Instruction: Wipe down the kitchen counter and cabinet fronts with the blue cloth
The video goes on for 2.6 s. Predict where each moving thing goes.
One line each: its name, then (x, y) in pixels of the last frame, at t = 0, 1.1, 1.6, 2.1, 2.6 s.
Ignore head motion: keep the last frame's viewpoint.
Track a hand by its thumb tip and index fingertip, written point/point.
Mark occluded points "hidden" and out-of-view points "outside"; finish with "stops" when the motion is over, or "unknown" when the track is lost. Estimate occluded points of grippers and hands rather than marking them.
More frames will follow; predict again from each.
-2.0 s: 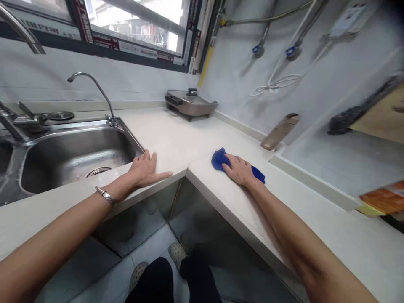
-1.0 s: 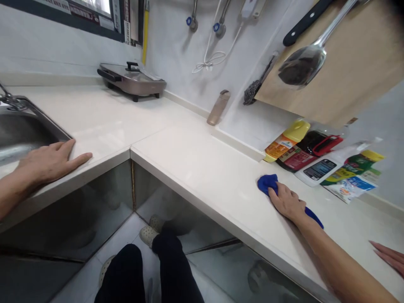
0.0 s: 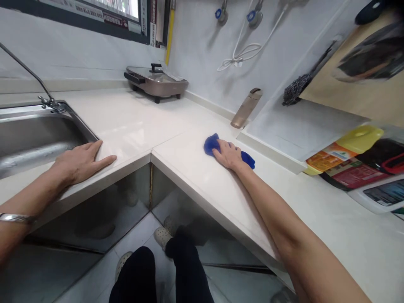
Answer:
blue cloth: (223, 151) (237, 189) (266, 179) (264, 185) (262, 189)
right hand: (213, 149)/(216, 141) (236, 180)/(241, 182) (286, 157)/(285, 158) unknown

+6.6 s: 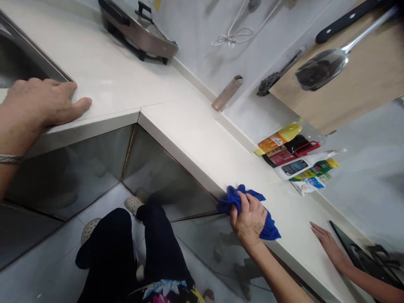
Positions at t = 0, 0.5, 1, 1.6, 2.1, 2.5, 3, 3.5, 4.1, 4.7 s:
blue cloth: (249, 209) (198, 166) (230, 194) (227, 193) (174, 143) (160, 129) (175, 143) (198, 146) (172, 108) (197, 112)
right hand: (234, 204)/(239, 192) (180, 158)/(182, 145) (211, 193)/(211, 180) (205, 187)/(211, 171) (157, 142)/(153, 123) (141, 128)/(136, 108) (167, 136)/(161, 123) (190, 143)/(182, 131) (162, 101)/(157, 96) (190, 105)/(191, 102)

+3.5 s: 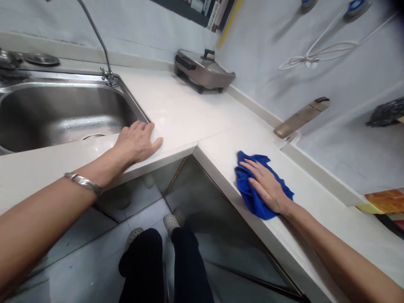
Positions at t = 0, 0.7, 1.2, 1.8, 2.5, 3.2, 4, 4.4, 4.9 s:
blue cloth: (261, 185) (227, 134) (254, 137) (269, 162) (234, 170) (253, 147) (262, 136) (246, 126) (192, 117)
left hand: (161, 137)/(153, 126) (165, 144)/(159, 127) (164, 158)/(159, 131) (158, 129)/(159, 127) (161, 130)/(157, 123) (158, 133)/(154, 123) (151, 135)/(150, 123) (158, 132)/(152, 125) (158, 133)/(153, 123)
right hand: (250, 180)/(240, 164) (218, 128)/(213, 122) (247, 129)/(247, 125) (262, 154)/(258, 146) (225, 164)/(215, 152) unknown

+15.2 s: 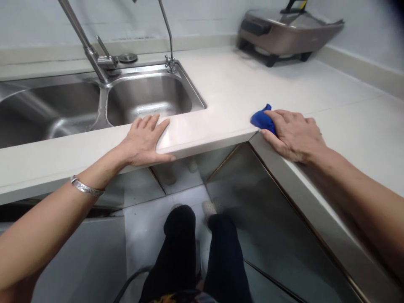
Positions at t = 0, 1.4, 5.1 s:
blue cloth: (266, 120) (184, 129) (101, 94)
left hand: (175, 158)/(168, 121) (204, 137)/(205, 119) (104, 89)/(94, 83)
right hand: (260, 129)/(264, 114) (285, 154)/(272, 144) unknown

